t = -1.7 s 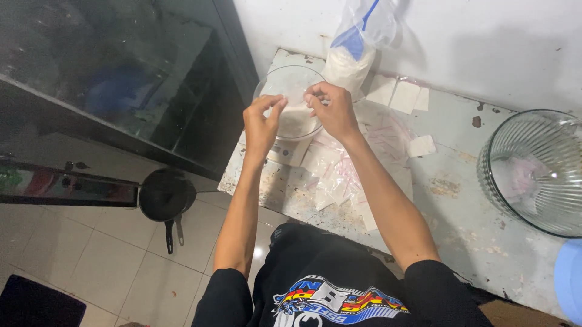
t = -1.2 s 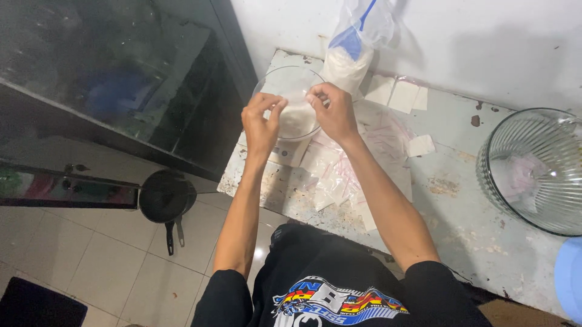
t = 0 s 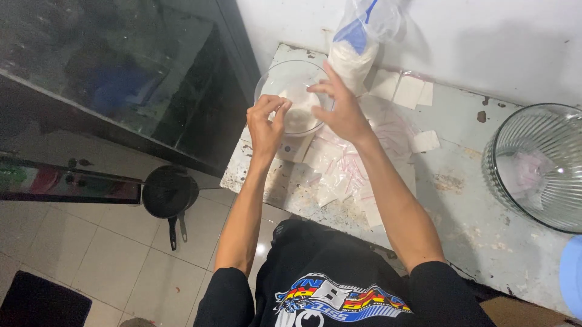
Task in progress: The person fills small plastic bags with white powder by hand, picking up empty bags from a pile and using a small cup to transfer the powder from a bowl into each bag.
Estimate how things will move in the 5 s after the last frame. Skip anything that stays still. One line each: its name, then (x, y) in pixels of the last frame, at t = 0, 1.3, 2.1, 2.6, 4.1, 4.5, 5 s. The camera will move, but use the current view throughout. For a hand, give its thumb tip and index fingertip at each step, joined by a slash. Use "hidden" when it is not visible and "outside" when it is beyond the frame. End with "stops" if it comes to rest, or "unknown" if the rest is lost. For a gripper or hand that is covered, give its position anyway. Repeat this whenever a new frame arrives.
small clear zip bag: (298, 94) (307, 97) (510, 127) (540, 166) hidden hidden hidden
small clear zip bag: hidden hidden hidden hidden (330, 136) (361, 150) (407, 158)
left hand: (290, 103)/(291, 102) (291, 90)/(300, 83) (362, 140)/(365, 134) (357, 160)/(361, 147) (306, 134)/(318, 128) (348, 142)/(350, 136) (401, 154)/(404, 155)
right hand: (314, 110)/(323, 64) (320, 111)/(318, 111) (526, 144)/(524, 143) (551, 175)/(555, 185) (340, 143)/(337, 150) (384, 143)/(377, 139) (418, 158)/(415, 150)

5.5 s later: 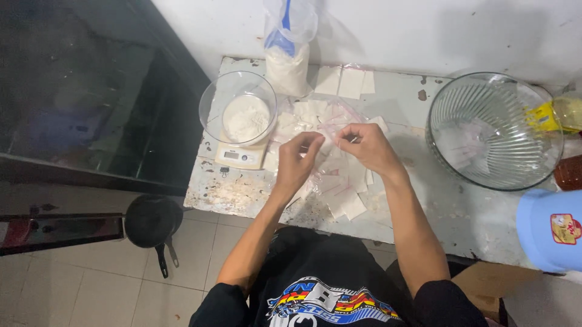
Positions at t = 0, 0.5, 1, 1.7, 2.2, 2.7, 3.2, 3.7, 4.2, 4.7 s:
small clear zip bag: (329, 140) (320, 144) (322, 142) (325, 138) (324, 136) (322, 137) (325, 137) (331, 137) (340, 134) (346, 128)
left hand: (325, 139)/(323, 136) (319, 137)/(323, 138) (319, 135)/(321, 135) (322, 144)/(313, 145) (332, 145)/(323, 114) (330, 145)/(322, 119) (331, 144)/(327, 121) (336, 151)/(337, 127) (331, 142)/(331, 130) (340, 144)/(335, 125)
right hand: (337, 143)/(334, 138) (321, 149)/(322, 145) (325, 140)/(323, 139) (332, 131)/(333, 130) (326, 134)/(329, 132) (326, 134)/(328, 131) (331, 135)/(325, 134) (334, 141)/(336, 150) (357, 134)/(351, 129) (363, 131)/(358, 127)

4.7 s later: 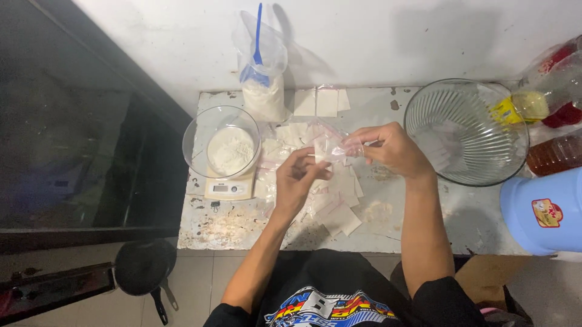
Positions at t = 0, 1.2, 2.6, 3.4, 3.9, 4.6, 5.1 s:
small clear zip bag: (331, 150) (195, 151) (212, 139) (214, 135) (213, 140) (214, 136) (215, 132)
left hand: (328, 166)/(320, 149) (217, 158)/(185, 132) (213, 141)/(202, 129) (208, 141)/(199, 130) (203, 146)/(202, 143) (189, 145)/(174, 134) (212, 152)/(177, 137)
right hand: (347, 151)/(342, 148) (206, 142)/(207, 144) (222, 149)/(216, 140) (228, 137)/(224, 134) (228, 139)/(226, 136) (228, 133)/(226, 130) (227, 130)/(227, 127)

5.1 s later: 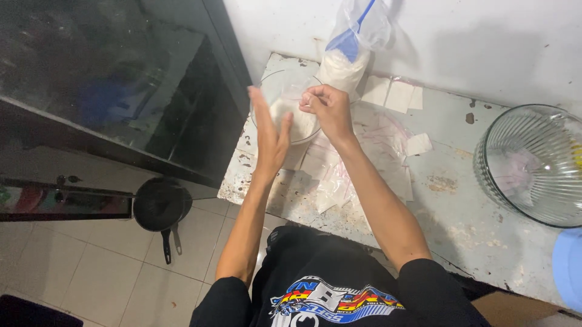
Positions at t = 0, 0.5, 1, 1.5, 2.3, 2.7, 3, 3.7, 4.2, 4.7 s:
left hand: (289, 114)/(260, 89) (293, 116)/(274, 92) (280, 106)/(283, 105) (278, 107)/(279, 107) (287, 108)/(290, 102) (293, 113)/(287, 102) (298, 117)/(289, 104) (289, 112)/(291, 112) (280, 109)/(282, 110) (285, 111)/(288, 111)
right hand: (306, 96)/(305, 94) (307, 97)/(306, 94) (304, 103)/(307, 92) (310, 110)/(315, 76) (302, 109)/(303, 105) (308, 106)/(309, 101) (304, 114)/(303, 108) (305, 115)/(309, 109) (314, 109)/(317, 91) (302, 112)/(304, 111)

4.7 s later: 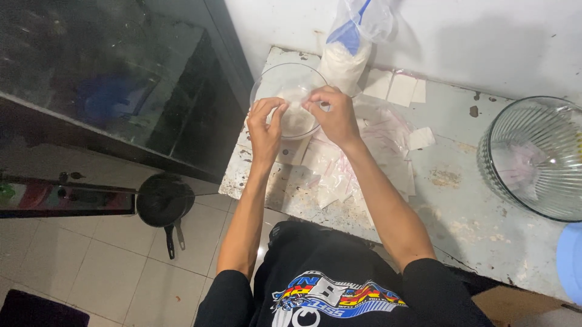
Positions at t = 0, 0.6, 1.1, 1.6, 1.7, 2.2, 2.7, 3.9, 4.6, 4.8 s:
small clear zip bag: (295, 98) (299, 92) (303, 99) (311, 102) (308, 104) (308, 109) (311, 106) (299, 118) (341, 149) (367, 153)
left hand: (285, 104)/(288, 105) (282, 102)/(285, 103) (282, 105)/(286, 105) (287, 108)/(289, 101) (288, 106)/(292, 102) (295, 109)/(300, 110) (296, 105)/(301, 108) (290, 110)/(294, 113) (333, 131)/(335, 133) (357, 135)/(359, 136)
right hand: (302, 106)/(305, 105) (310, 111)/(324, 70) (324, 84)/(314, 98) (319, 104)/(315, 104) (315, 104)/(311, 104) (316, 105)/(312, 107) (323, 103)/(317, 105) (310, 112)/(307, 113) (359, 135)/(354, 135) (391, 143)/(377, 145)

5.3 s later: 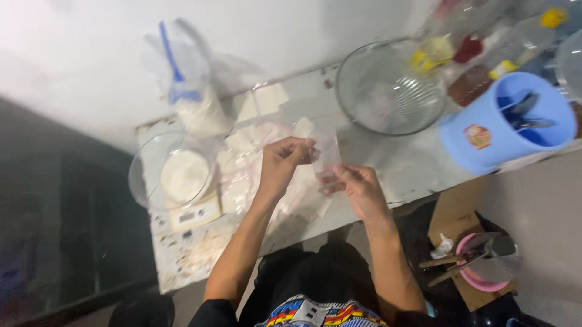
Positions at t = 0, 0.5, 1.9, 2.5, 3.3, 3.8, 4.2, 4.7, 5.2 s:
small clear zip bag: (326, 156) (408, 127) (396, 93) hidden hidden hidden hidden hidden hidden
small clear zip bag: hidden hidden hidden hidden (261, 163) (260, 164) (267, 163) (257, 163) (243, 180)
left hand: (315, 142)/(316, 142) (406, 110)/(402, 114) (350, 117)/(347, 112) (257, 148)/(258, 147) (252, 177)/(252, 176) (257, 175)/(255, 174) (268, 169)/(262, 160) (250, 168)/(253, 171) (230, 181)/(227, 176)
right hand: (335, 167)/(326, 168) (413, 151)/(397, 146) (408, 89)/(405, 93) (319, 125)/(315, 118) (266, 171)/(263, 152) (267, 163)/(266, 159) (270, 148)/(266, 152) (261, 153)/(258, 150) (248, 176)/(245, 175)

